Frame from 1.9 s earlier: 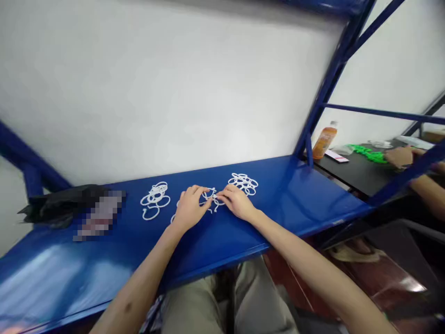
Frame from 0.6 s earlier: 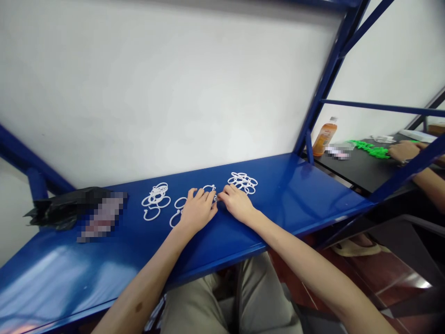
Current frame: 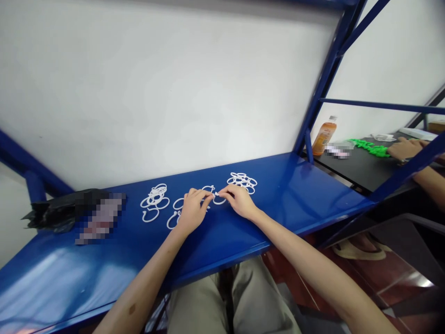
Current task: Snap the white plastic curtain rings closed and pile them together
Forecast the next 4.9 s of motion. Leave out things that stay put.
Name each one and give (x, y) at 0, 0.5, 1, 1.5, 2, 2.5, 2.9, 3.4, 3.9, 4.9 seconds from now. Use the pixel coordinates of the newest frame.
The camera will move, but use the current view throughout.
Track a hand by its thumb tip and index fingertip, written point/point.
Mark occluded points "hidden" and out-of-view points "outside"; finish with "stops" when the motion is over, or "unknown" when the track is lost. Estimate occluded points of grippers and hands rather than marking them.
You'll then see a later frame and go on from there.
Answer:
white plastic curtain ring: (220, 199) (219, 206) (219, 200) (259, 176) (256, 178) stops
white plastic curtain ring: hidden hidden hidden (203, 206) (204, 207) (211, 204) (211, 207) (212, 206) (214, 199) (220, 204)
left hand: (213, 196)/(214, 199) (212, 200)/(214, 206) (216, 199)/(219, 199) (195, 203)/(206, 199) (196, 211)/(207, 204) (210, 210)/(208, 209) (214, 209)/(215, 200) (215, 207)/(216, 200) (212, 198)/(216, 196) (216, 202)/(223, 199)
right hand: (221, 193)/(218, 197) (219, 200)/(218, 205) (219, 197)/(218, 201) (257, 174)/(255, 175) (257, 179)/(251, 177) (261, 179)/(255, 176) (258, 179)/(255, 175) (255, 179)/(252, 176) (258, 173)/(254, 170) (219, 205)/(216, 207)

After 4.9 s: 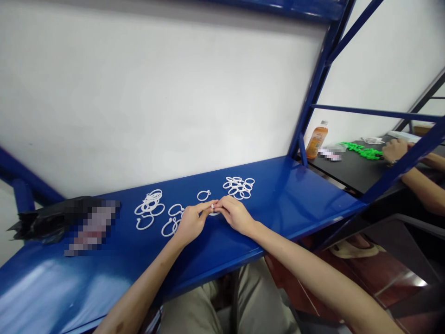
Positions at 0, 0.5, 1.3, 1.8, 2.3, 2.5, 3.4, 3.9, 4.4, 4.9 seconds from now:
white plastic curtain ring: (215, 210) (213, 207) (216, 209) (216, 207) (216, 211) (220, 210) (252, 193) stops
white plastic curtain ring: (203, 196) (203, 196) (203, 196) (203, 196) (203, 196) (203, 196) (202, 202) (203, 204) (207, 202) (211, 210)
left hand: (212, 207)/(218, 205) (211, 206)/(217, 207) (214, 211)/(219, 209) (214, 209)/(218, 205) (214, 208)/(214, 210) (215, 209)/(215, 208) (209, 206)/(205, 207) (204, 206)/(206, 203) (204, 196)/(206, 193) (210, 204)/(216, 209)
right hand: (215, 210)/(212, 213) (257, 183)/(253, 182) (246, 181)/(246, 183) (249, 178)/(247, 176) (218, 210)/(217, 211) (224, 206)/(222, 207) (252, 186)/(248, 186) (253, 185)/(249, 184) (212, 199)/(209, 197) (215, 210)/(212, 212)

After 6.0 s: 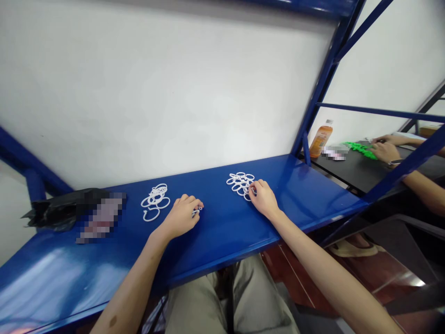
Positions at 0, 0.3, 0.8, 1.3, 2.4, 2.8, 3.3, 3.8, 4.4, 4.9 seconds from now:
white plastic curtain ring: (197, 211) (199, 202) (211, 201) (214, 207) (246, 191) hidden hidden hidden hidden hidden
white plastic curtain ring: hidden hidden hidden hidden (191, 216) (212, 209) (214, 215) (212, 208) (239, 172) (240, 173)
left hand: (195, 213)/(203, 210) (202, 203)/(207, 199) (210, 197)/(210, 195) (213, 202)/(214, 202) (194, 208)/(198, 209) (209, 205)/(208, 199) (214, 209)/(210, 209) (210, 204)/(211, 206) (191, 197)/(195, 192) (185, 204)/(189, 196)
right hand: (251, 188)/(250, 189) (245, 190)/(242, 191) (214, 200)/(213, 198) (215, 205)/(212, 205) (242, 187)/(241, 186) (213, 207)/(211, 205) (216, 211)/(212, 210) (215, 203)/(214, 197) (237, 179)/(234, 180) (239, 179)/(236, 180)

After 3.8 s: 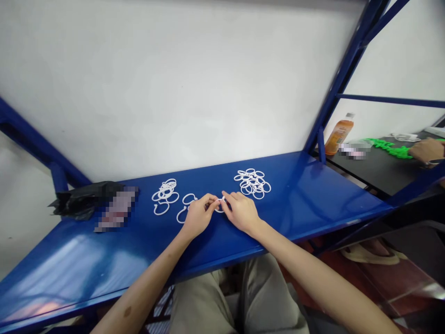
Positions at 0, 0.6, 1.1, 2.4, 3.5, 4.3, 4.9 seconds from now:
white plastic curtain ring: (220, 205) (249, 170) stops
white plastic curtain ring: (189, 199) (192, 198) (194, 197) (218, 201) (245, 182) (246, 180) hidden
white plastic curtain ring: (182, 215) (182, 215) (182, 215) (182, 215) (182, 215) (193, 210) (220, 206)
left hand: (218, 201)/(218, 204) (199, 193)/(203, 188) (193, 200)/(197, 192) (217, 203)/(222, 203) (184, 210)/(190, 198) (193, 203)/(193, 204) (217, 203)/(214, 205)
right hand: (223, 201)/(222, 194) (245, 176)/(243, 177) (248, 177)/(245, 177) (223, 203)/(221, 208) (245, 184)/(242, 183) (245, 182)/(241, 180) (222, 203)/(222, 204)

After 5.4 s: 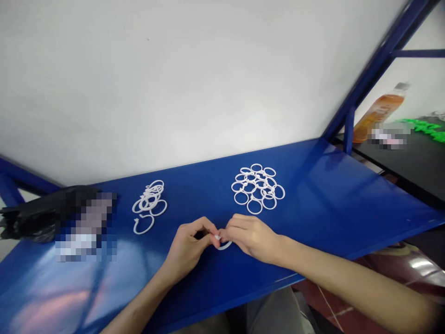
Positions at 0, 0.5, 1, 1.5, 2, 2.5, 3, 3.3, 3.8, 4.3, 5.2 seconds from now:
white plastic curtain ring: (222, 241) (261, 182) (248, 195) hidden hidden hidden hidden hidden hidden hidden hidden
white plastic curtain ring: hidden hidden (155, 203) (203, 206) (219, 220) (219, 227) (221, 224) (223, 229) (254, 176) (253, 181) hidden
white plastic curtain ring: hidden hidden hidden hidden hidden hidden hidden hidden hidden (156, 203) (212, 217)
left hand: (215, 234)/(216, 239) (163, 201)/(157, 196) (160, 205)/(158, 208) (203, 218)/(205, 219) (210, 218)/(206, 219) (210, 221)/(211, 228) (215, 222)/(218, 220) (217, 223)/(221, 222) (175, 204)/(166, 198) (165, 208)/(160, 209) (218, 229)/(218, 236)
right hand: (228, 233)/(221, 243) (257, 180)/(254, 176) (247, 190)/(246, 191) (231, 211)/(229, 205) (226, 220)/(227, 222) (227, 228)/(214, 223) (225, 220)/(221, 220) (225, 227)/(217, 216) (248, 174)/(249, 176) (248, 177)/(249, 178) (219, 220)/(219, 218)

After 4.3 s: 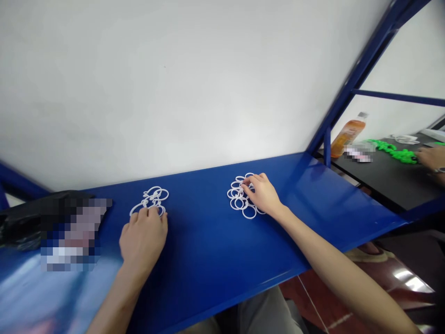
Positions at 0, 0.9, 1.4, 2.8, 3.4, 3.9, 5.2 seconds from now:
white plastic curtain ring: (154, 208) (210, 220) (214, 227) (251, 185) hidden hidden hidden
white plastic curtain ring: hidden (160, 211) (160, 211) (173, 213) (215, 219) (216, 223) (251, 179)
left hand: (163, 213)/(157, 214) (216, 231)/(216, 238) (208, 223)/(212, 226) (179, 216)/(176, 219) (215, 233)/(218, 233) (210, 220)/(211, 225) (173, 197)/(168, 190)
right hand: (243, 184)/(244, 185) (218, 223)/(217, 221) (218, 225)/(218, 229) (246, 184)/(246, 185) (220, 222)/(217, 215) (220, 222)/(221, 223) (248, 181)/(248, 181)

